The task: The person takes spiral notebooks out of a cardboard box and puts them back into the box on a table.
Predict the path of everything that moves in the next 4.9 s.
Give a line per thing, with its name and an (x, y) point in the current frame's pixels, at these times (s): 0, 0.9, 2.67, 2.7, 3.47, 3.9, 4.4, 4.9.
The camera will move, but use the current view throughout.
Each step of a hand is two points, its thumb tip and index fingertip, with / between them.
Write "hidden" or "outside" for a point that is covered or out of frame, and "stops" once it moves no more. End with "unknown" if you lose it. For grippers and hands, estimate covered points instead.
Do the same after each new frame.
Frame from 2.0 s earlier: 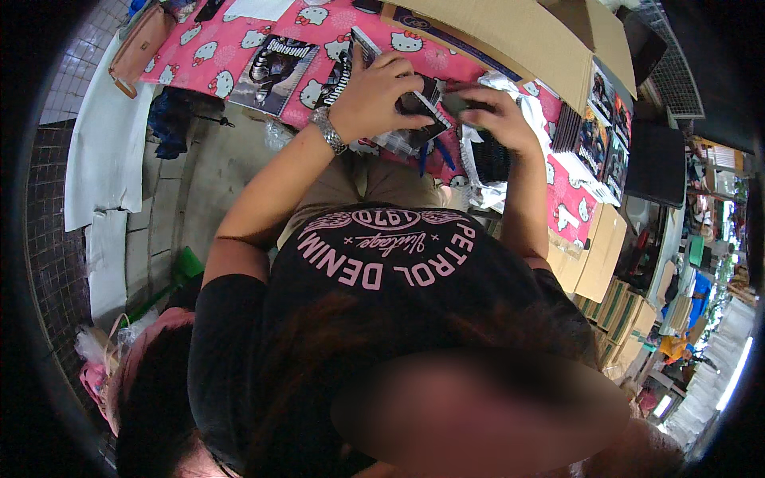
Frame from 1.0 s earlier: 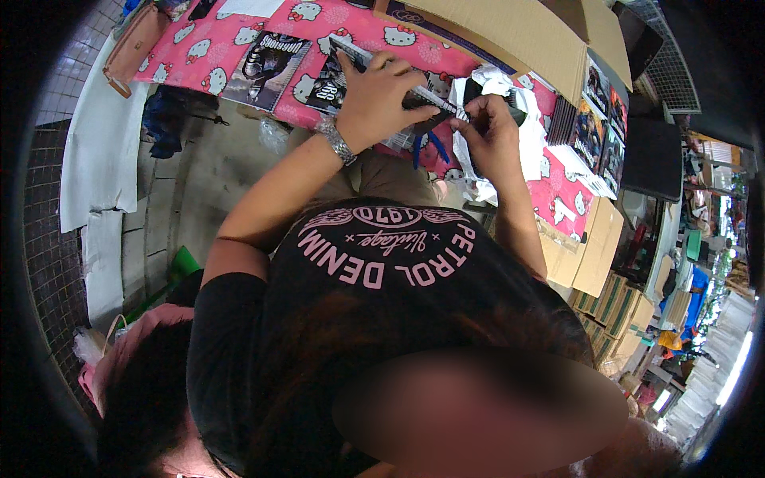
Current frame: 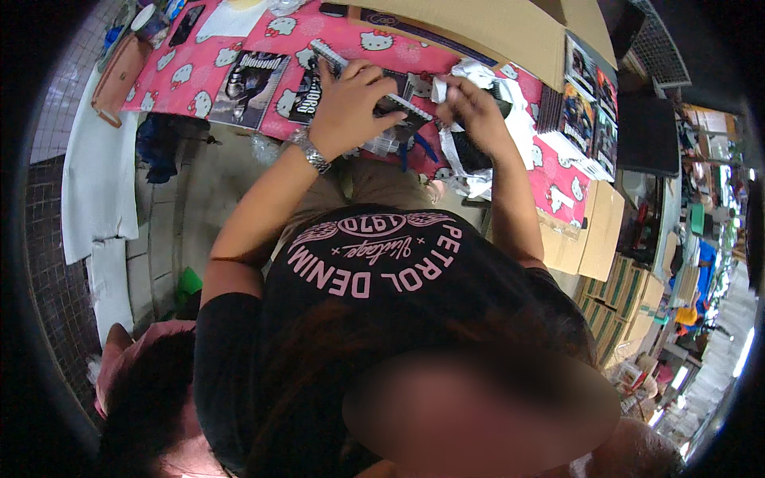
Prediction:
Warriors spiral notebook: (366, 93) (368, 96) (355, 108) (354, 108) (350, 100) (365, 97) (373, 95) (375, 79)
dark green rubber pad: (498, 105) (446, 112) (399, 66) (384, 67) (421, 66) (497, 116) stops
blue-handled pliers: (415, 146) (415, 146) (415, 146) (415, 146) (415, 146) (412, 149) (400, 125) (368, 124)
black spiral binding coil: (447, 134) (444, 145) (397, 91) (397, 92) (384, 67) (384, 56) (390, 62) (385, 55)
left hand: (398, 117)/(389, 91) (390, 120)/(389, 90) (360, 72)/(356, 48) (358, 70)/(354, 47) (346, 60)/(340, 48) (346, 74)/(340, 63) (351, 84)/(342, 73) (337, 87)/(338, 70)
right hand: (449, 94)/(439, 88) (437, 115)/(418, 94) (417, 68)/(383, 54) (421, 64)/(382, 50) (431, 66)/(424, 58) (409, 153)/(425, 128) (403, 144)/(414, 104) (386, 122)/(363, 110)

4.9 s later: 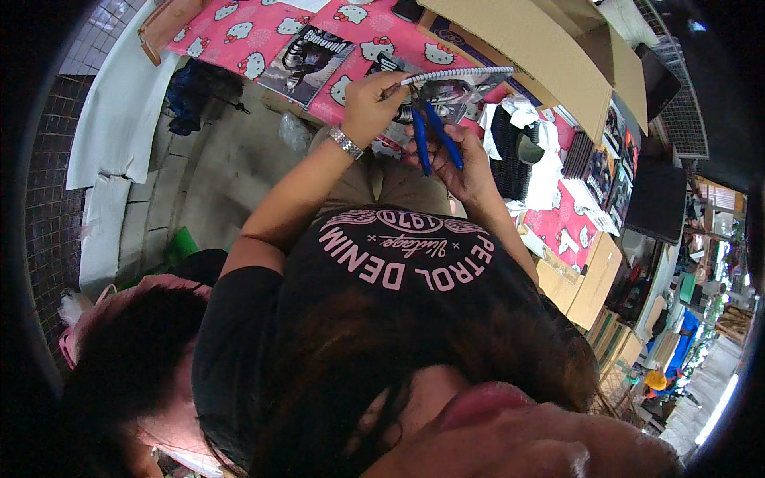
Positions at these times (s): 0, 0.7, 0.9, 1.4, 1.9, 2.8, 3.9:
Warriors spiral notebook: (447, 92) (310, 62) stops
Warriors spiral notebook: hidden (411, 109) (411, 109) (411, 109) (411, 109) (419, 99) (415, 92)
blue-handled pliers: (430, 131) (456, 158) stops
black spiral binding coil: (458, 73) (332, 77) stops
black spiral binding coil: hidden hidden hidden hidden (531, 127) (494, 128) (499, 129)
left hand: (403, 89)/(409, 73) (268, 69)/(259, 67) (269, 73)/(262, 69) (268, 70)/(262, 66) (307, 42)/(304, 36) (452, 104)/(465, 95) (479, 120)/(495, 111)
right hand: (447, 134)/(425, 118) (499, 132)/(505, 128) (497, 134)/(506, 132) (502, 133)/(506, 131) (531, 120)/(525, 114) (490, 125)/(497, 112) (499, 130)/(509, 114)

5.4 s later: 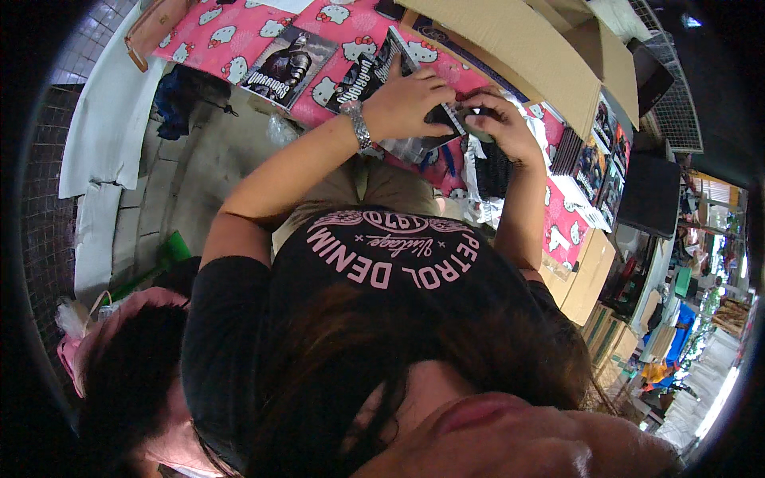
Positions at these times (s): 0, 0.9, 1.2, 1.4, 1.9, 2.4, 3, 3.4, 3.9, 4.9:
Warriors spiral notebook: (412, 96) (411, 101) (416, 114) (409, 113) (407, 113) (415, 87) (411, 85) (419, 84) (396, 73) (294, 64)
dark green rubber pad: (478, 122) (475, 105) (461, 100) (465, 94) (443, 87) (522, 136) (526, 158) stops
blue-handled pliers: (439, 158) (439, 158) (439, 158) (439, 158) (439, 158) (439, 158) (449, 157) (390, 106) (406, 123) (437, 155)
black spiral binding coil: (471, 165) (462, 133) (451, 115) (442, 101) (435, 100) (430, 58) (425, 54) (432, 62) (412, 50) (317, 78)
left hand: (446, 132)/(446, 103) (425, 106)/(426, 69) (427, 104)/(425, 77) (408, 82)/(413, 62) (407, 79)/(410, 57) (388, 63)/(387, 54) (395, 69)/(392, 60) (384, 74)/(386, 61) (361, 63)/(362, 49) (279, 71)/(273, 50)
right hand: (470, 121)/(463, 110) (502, 97)/(465, 81) (469, 96)/(446, 82) (464, 86)/(442, 74) (448, 78)/(427, 66) (507, 136)/(528, 127) (446, 164)/(462, 149) (398, 123)/(410, 79) (412, 124)/(407, 96) (483, 139)/(493, 134)

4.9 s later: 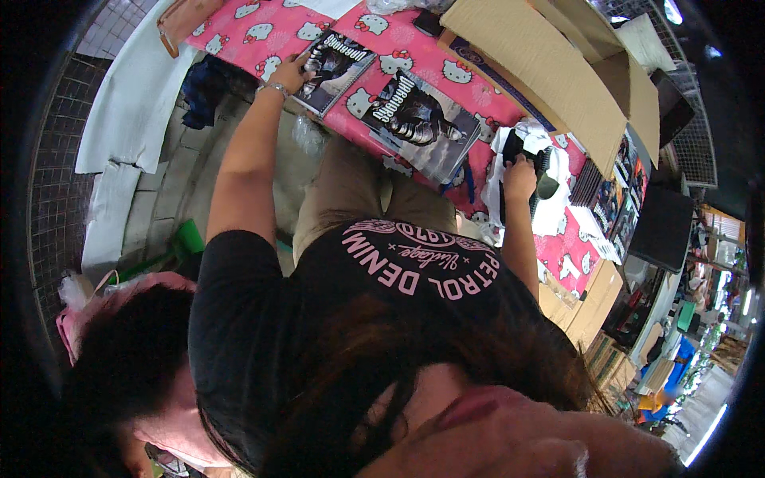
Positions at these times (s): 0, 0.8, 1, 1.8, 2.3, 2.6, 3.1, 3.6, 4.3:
Warriors spiral notebook: (421, 124) (425, 124) (428, 119) (436, 114) (436, 114) (438, 115) (438, 115) (440, 112) (435, 121)
dark green rubber pad: (546, 185) (546, 185) (546, 185) (546, 185) (546, 185) (546, 185) (546, 185) (546, 185) (544, 165)
black spiral binding coil: hidden (534, 164) (514, 151) (512, 149) (511, 148) (513, 149) (511, 154) (515, 158) hidden
left hand: (312, 74)/(307, 52) (453, 106)/(459, 100) (462, 103)/(472, 96) (482, 124)/(483, 110) (483, 125)/(484, 111) (485, 127)/(485, 114) (484, 128)/(486, 115) (481, 137)/(503, 128) (461, 152)/(466, 133)
right hand: (507, 162)/(517, 158) (540, 150)/(528, 145) (509, 150)/(512, 131) (503, 144)/(510, 131) (503, 143)/(510, 135) (502, 144)/(511, 137) (504, 150)/(511, 142) (511, 156)/(521, 137) (529, 168)/(534, 157)

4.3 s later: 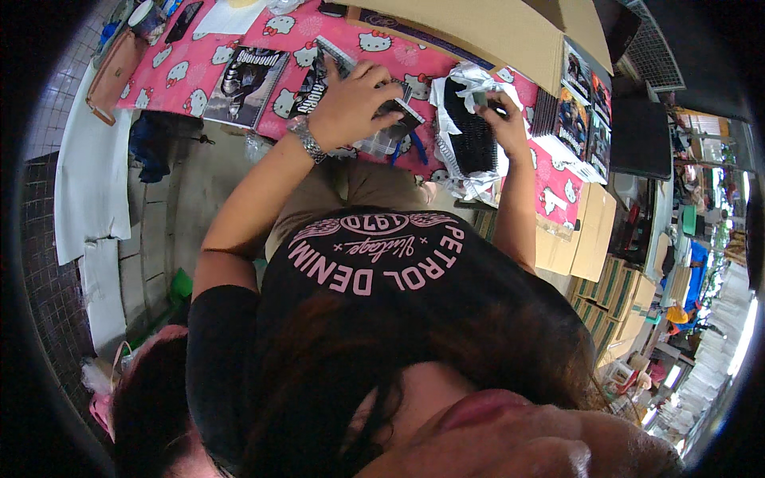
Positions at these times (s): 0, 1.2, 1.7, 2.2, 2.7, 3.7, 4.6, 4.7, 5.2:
Warriors spiral notebook: (366, 96) (349, 96) (351, 108) (354, 112) (353, 117) (357, 84) (350, 73) (352, 70) (351, 67)
dark green rubber pad: (493, 105) (429, 105) (437, 91) (412, 85) (411, 70) (492, 111) (500, 133) stops
blue-handled pliers: (410, 143) (410, 143) (410, 143) (410, 143) (410, 143) (410, 143) (414, 124) (371, 105) (359, 114)
black spiral binding coil: hidden (421, 151) (414, 125) (404, 106) (381, 95) (374, 52) (364, 50) (364, 49) (356, 48)
left hand: (394, 117)/(393, 97) (403, 118)/(401, 87) (389, 101)/(387, 67) (389, 97)/(383, 71) (365, 75)/(367, 52) (345, 67)/(342, 58) (354, 73)/(351, 60) (352, 72)/(351, 59) (336, 80)/(336, 66)
right hand: (476, 112)/(480, 100) (455, 123)/(426, 99) (445, 98)/(418, 80) (421, 94)/(404, 81) (438, 72)/(405, 56) (484, 118)/(503, 108) (412, 134)/(415, 103) (378, 122)/(381, 82) (367, 105)/(350, 94)

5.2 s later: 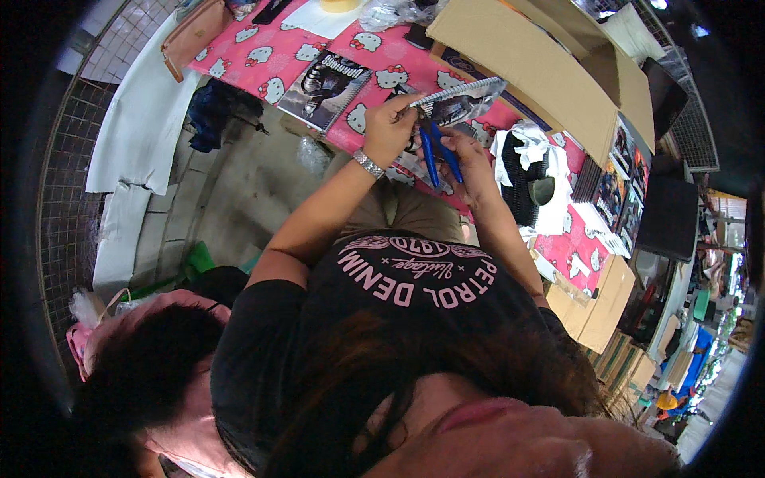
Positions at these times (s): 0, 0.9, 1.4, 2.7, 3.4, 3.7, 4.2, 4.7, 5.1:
Warriors spiral notebook: (449, 106) (329, 86) (328, 87) (337, 89) stops
dark green rubber pad: (541, 190) (541, 190) (541, 190) (541, 190) (541, 190) (541, 190) (539, 186) (508, 167) (502, 161)
blue-handled pliers: (435, 148) (468, 186) stops
black spiral binding coil: (455, 91) (351, 101) (355, 96) (360, 102) stops
black spiral binding coil: hidden hidden (543, 167) (511, 160) (502, 170) (484, 174) hidden hidden hidden
left hand: (416, 111)/(419, 98) (290, 94)/(282, 88) (343, 94)/(339, 78) (475, 141)/(477, 126) (474, 160)/(489, 150) (467, 160)/(482, 153) (459, 159)/(462, 142) (458, 167)/(457, 143) (456, 168)/(459, 142)
right hand: (442, 141)/(428, 128) (519, 167)/(528, 167) (535, 166)/(545, 158) (505, 157)/(506, 142) (498, 174)/(504, 156) (489, 168)/(496, 152) (527, 197)/(544, 189) (517, 185)/(499, 148) (504, 185)/(490, 152)

